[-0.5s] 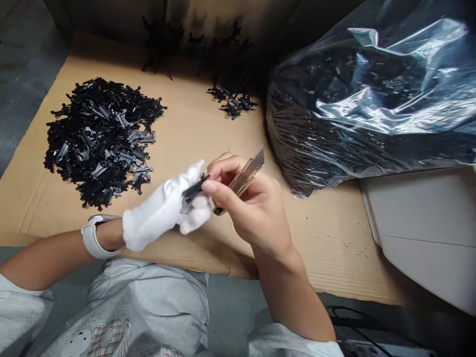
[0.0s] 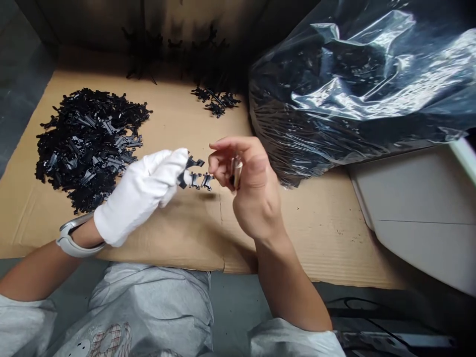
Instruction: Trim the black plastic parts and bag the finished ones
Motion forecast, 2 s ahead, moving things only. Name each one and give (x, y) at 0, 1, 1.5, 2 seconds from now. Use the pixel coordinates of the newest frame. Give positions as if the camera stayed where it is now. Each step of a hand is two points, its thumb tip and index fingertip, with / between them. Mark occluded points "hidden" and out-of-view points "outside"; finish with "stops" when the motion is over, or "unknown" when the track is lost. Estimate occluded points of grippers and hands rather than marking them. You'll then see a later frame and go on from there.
utility knife: (235, 173) (224, 149) (166, 163) (186, 130)
small black plastic part: (190, 165) (203, 180) hidden hidden
small black plastic part: hidden hidden (130, 183) (153, 134)
left hand: (184, 158)/(175, 180) (200, 179)/(191, 189) unknown
right hand: (239, 154)/(207, 153) (221, 149)/(210, 142) (142, 178)/(139, 176) (158, 141)/(161, 141)

